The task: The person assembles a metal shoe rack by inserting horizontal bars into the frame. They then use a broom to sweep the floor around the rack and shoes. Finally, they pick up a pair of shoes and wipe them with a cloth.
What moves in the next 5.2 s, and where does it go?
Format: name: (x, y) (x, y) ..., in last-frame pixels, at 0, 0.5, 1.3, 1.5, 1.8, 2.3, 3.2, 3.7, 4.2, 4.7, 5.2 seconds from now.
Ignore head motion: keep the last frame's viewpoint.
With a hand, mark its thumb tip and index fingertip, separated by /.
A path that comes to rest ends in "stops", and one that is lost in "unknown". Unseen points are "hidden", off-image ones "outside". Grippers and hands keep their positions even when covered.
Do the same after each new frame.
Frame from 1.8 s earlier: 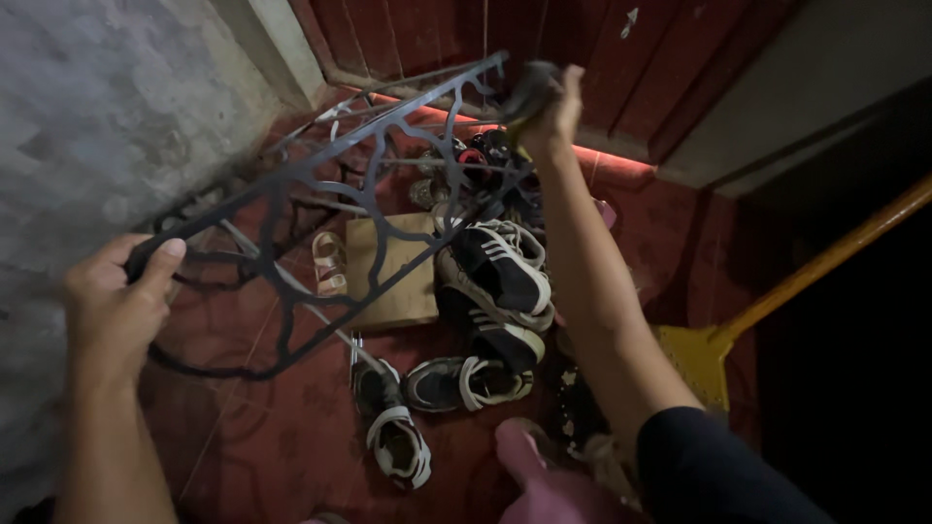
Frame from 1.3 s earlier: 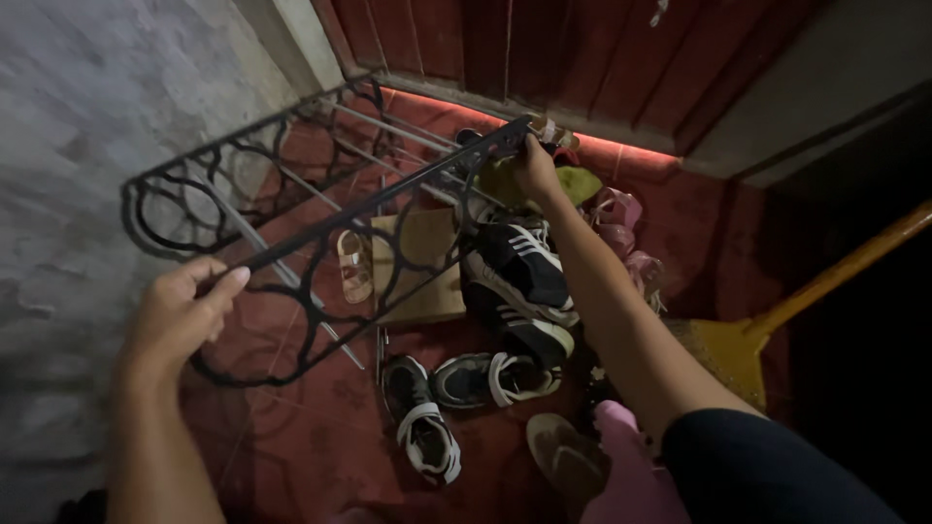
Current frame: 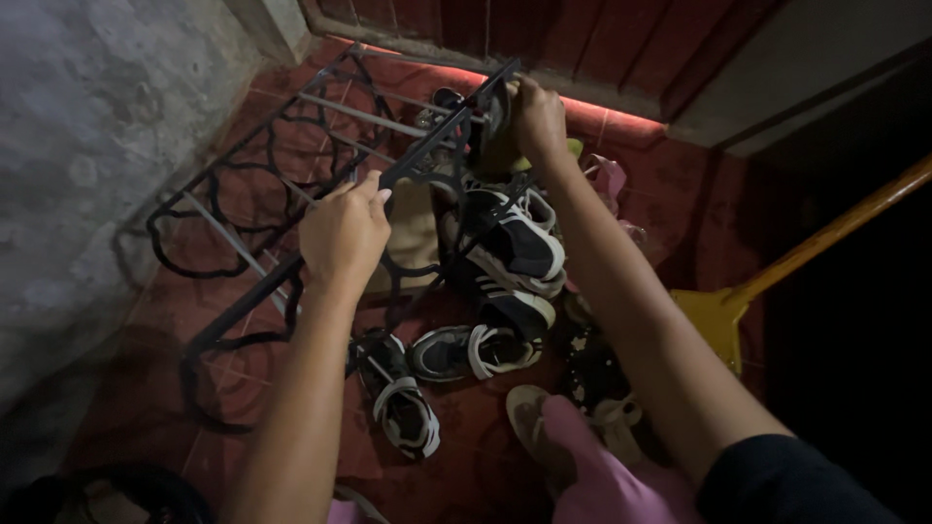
black metal shoe rack: (313, 218) (296, 216) (342, 219) (349, 209) (344, 207) (350, 215) (328, 226) (323, 216) (340, 211) (334, 217) (329, 211)
yellow and gray cloth: (507, 140) (505, 161) (525, 159) (511, 145) (510, 148) (524, 159) (490, 128) (457, 105) (443, 175) (506, 142) (441, 129)
left hand: (381, 190)/(375, 172) (380, 198)/(377, 184) (342, 172)/(331, 159) (333, 176)/(330, 167) (345, 176)/(345, 168) (351, 175)/(343, 158) (371, 185)/(365, 168) (373, 196)/(371, 190) (371, 192)/(367, 178) (378, 183)/(373, 168) (378, 185)/(370, 171)
right hand: (511, 88)/(513, 78) (513, 120)/(503, 113) (501, 118)/(499, 110) (508, 115)/(506, 108) (502, 131)/(504, 99) (523, 132)/(524, 119) (483, 114)/(509, 96) (444, 103)/(458, 96) (458, 171)/(459, 152) (528, 139)/(529, 121) (456, 167)/(431, 142)

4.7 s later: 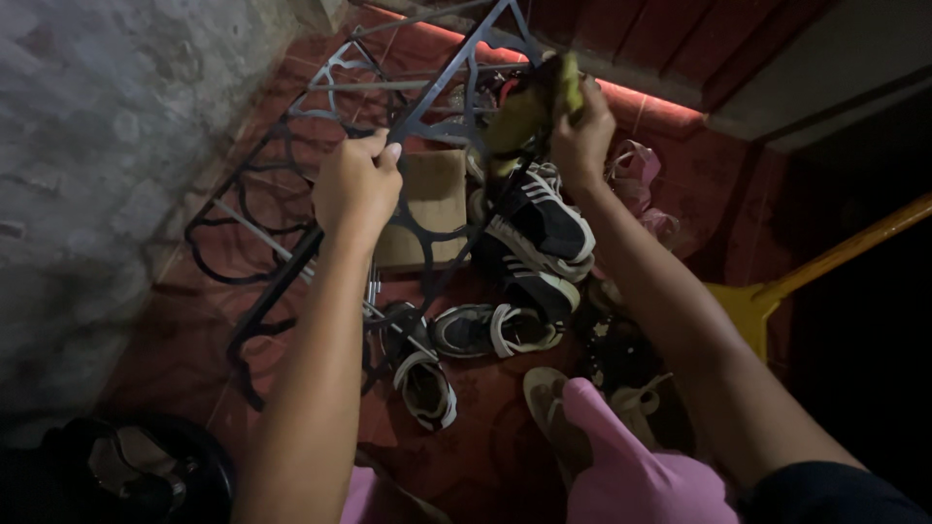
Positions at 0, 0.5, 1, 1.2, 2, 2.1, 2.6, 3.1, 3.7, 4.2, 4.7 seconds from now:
black metal shoe rack: (349, 182) (344, 176) (345, 173) (348, 172) (340, 172) stops
yellow and gray cloth: (532, 109) (464, 92) (449, 134) (469, 133) (450, 154) (451, 148) (430, 165) (435, 194) (450, 159) (449, 198) (461, 152)
left hand: (396, 147)/(391, 131) (396, 149)/(388, 134) (390, 168)/(388, 140) (395, 155)/(389, 140) (393, 149)/(394, 131) (394, 155)/(397, 143) (399, 150)/(403, 160) (392, 151)/(394, 133) (396, 153)/(396, 138) (383, 148)/(383, 129) (388, 139)/(384, 160)
right hand: (555, 106)/(558, 87) (477, 134)/(452, 106) (445, 136)/(434, 123) (462, 159)/(436, 119) (459, 155)/(437, 150) (452, 143)/(437, 134) (434, 167)/(407, 136) (454, 246)/(422, 218) (482, 172)/(447, 148) (456, 221)/(429, 217) (468, 142)/(467, 122)

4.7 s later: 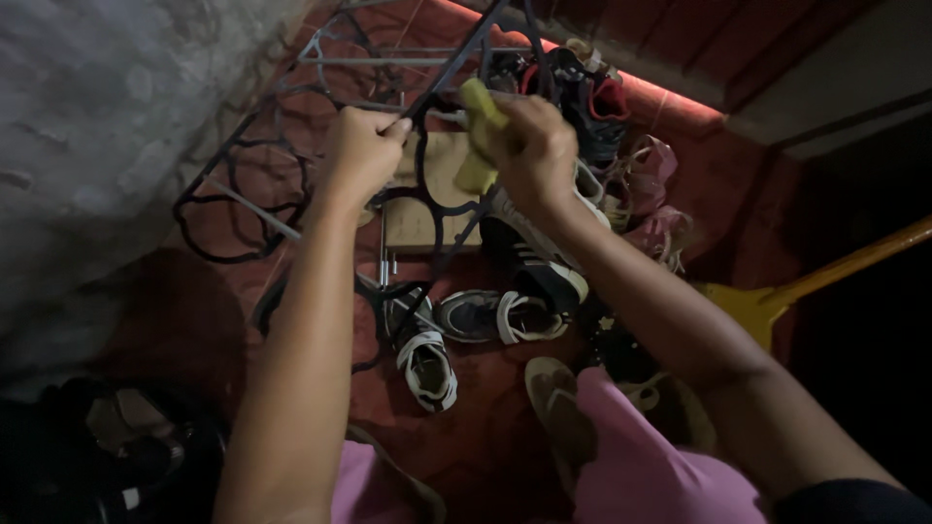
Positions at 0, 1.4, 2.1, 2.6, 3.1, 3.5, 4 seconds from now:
yellow and gray cloth: (479, 138) (454, 203) (440, 228) (465, 242) (511, 215) (540, 158) (509, 179)
left hand: (407, 121)/(401, 143) (411, 124)/(401, 113) (406, 128)/(401, 119) (398, 129)/(389, 120) (400, 138)/(392, 129) (420, 213)/(402, 187) (275, 207)/(252, 199)
right hand: (488, 128)/(488, 108) (449, 276)/(443, 219) (408, 237)/(413, 246) (498, 198)/(477, 190) (502, 249)/(493, 246) (573, 112)/(564, 101) (501, 151)/(510, 153)

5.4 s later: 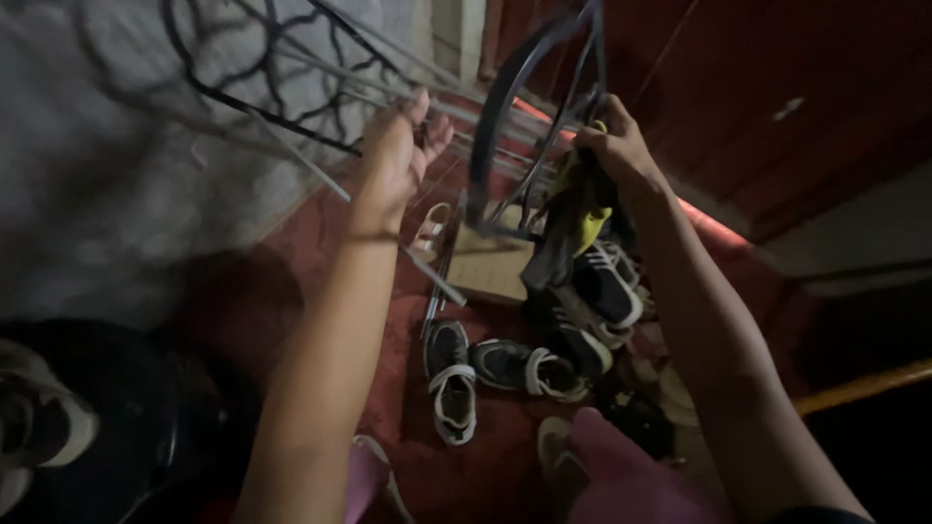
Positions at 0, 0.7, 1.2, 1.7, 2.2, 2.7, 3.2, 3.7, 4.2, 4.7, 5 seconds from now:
black metal shoe rack: (430, 124) (283, 186) (262, 175) (278, 179) (293, 184) (269, 195) (261, 222) (258, 216) (258, 227) (252, 220) (254, 221)
yellow and gray cloth: (571, 215) (581, 232) (546, 291) (498, 300) (505, 254) (455, 176) (434, 191) (450, 194) (452, 187) stops
left hand: (419, 96)/(424, 98) (329, 83)/(319, 84) (272, 62)/(266, 63) unknown
right hand: (577, 133)/(579, 102) (553, 190)/(544, 180) (492, 268)/(492, 258) (470, 291)/(454, 282) (471, 206)/(474, 185) (458, 129)/(453, 76) (428, 108)/(429, 77) (430, 119)/(421, 105) stops

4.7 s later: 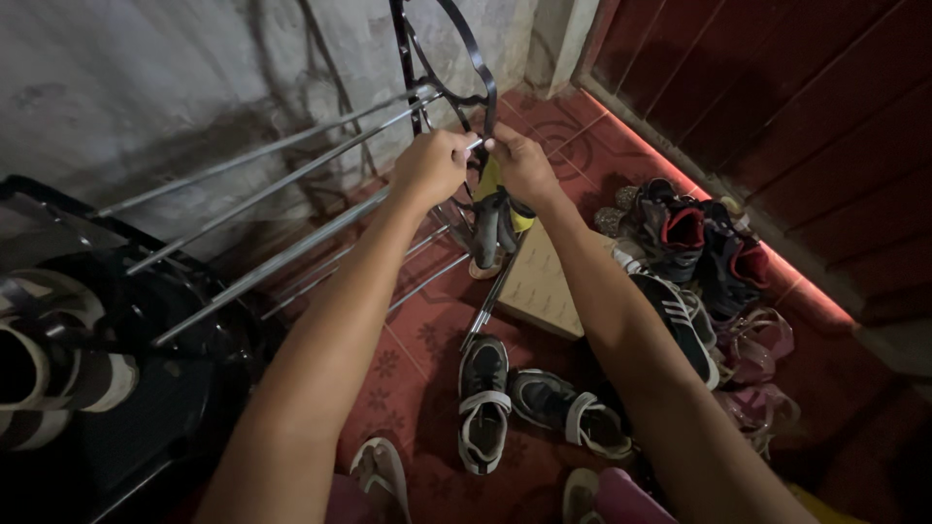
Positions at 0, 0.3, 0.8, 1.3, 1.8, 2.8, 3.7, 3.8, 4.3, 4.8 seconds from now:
black metal shoe rack: (291, 226) (294, 227) (296, 227) (307, 252) (311, 269) (309, 262) (319, 264) (317, 265) (317, 254) (337, 260)
yellow and gray cloth: (495, 215) (495, 213) (498, 213) (515, 235) (526, 249) (515, 233) (471, 161) (468, 160) (477, 166) (540, 208)
left hand: (459, 156)/(467, 155) (463, 149)/(472, 146) (469, 151)/(467, 152) (442, 124)/(430, 123) (432, 115)/(420, 101) (405, 85)/(404, 91) (406, 84)/(411, 89) (408, 87)/(409, 88) (416, 84)/(409, 69) (55, 259)/outside
right hand: (489, 143)/(479, 127) (488, 142)/(477, 127) (487, 145)/(480, 131) (499, 167)/(497, 165) (518, 184)/(519, 195) (511, 167)/(508, 167) (450, 90)/(430, 81) (449, 95)/(430, 83) (465, 88)/(445, 74) (532, 124)/(525, 117)

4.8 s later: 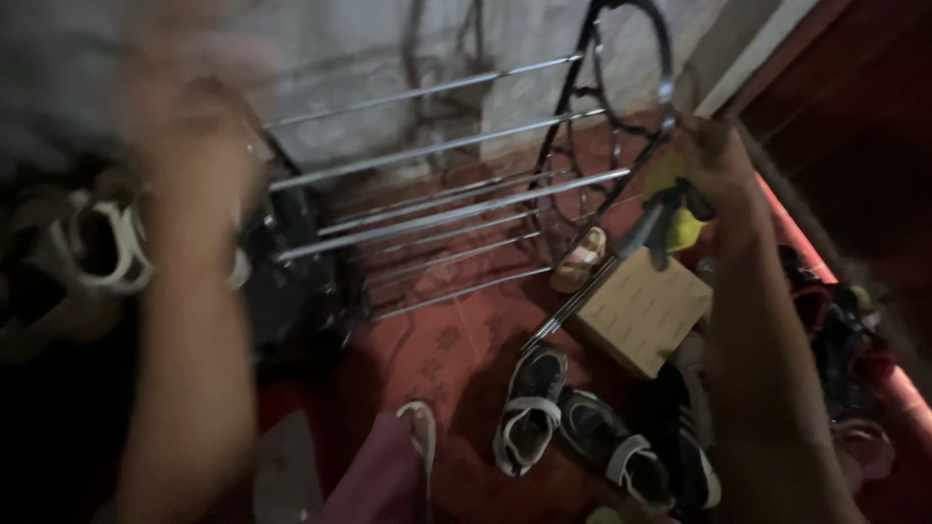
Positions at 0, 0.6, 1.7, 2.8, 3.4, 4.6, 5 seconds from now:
black metal shoe rack: (444, 196) (416, 216) (465, 222) (465, 222) (465, 222) (465, 222) (450, 150)
yellow and gray cloth: (670, 211) (563, 302) (681, 391) (693, 351) stops
silver metal rod: hidden hidden hidden (568, 307) (500, 337) (462, 219) (503, 156)
left hand: (264, 89)/(233, 40) (221, 242)/(253, 203) (277, 273)/(290, 248) (455, 331)/(449, 319) (508, 314)/(515, 300) (244, 220)/(248, 211) (308, 167)/(315, 161)
right hand: (670, 138)/(664, 130) (590, 192)/(617, 157) (655, 303)/(657, 296) (534, 336)/(522, 322) (452, 420)/(431, 421) (503, 200)/(500, 200) (522, 149)/(527, 148)

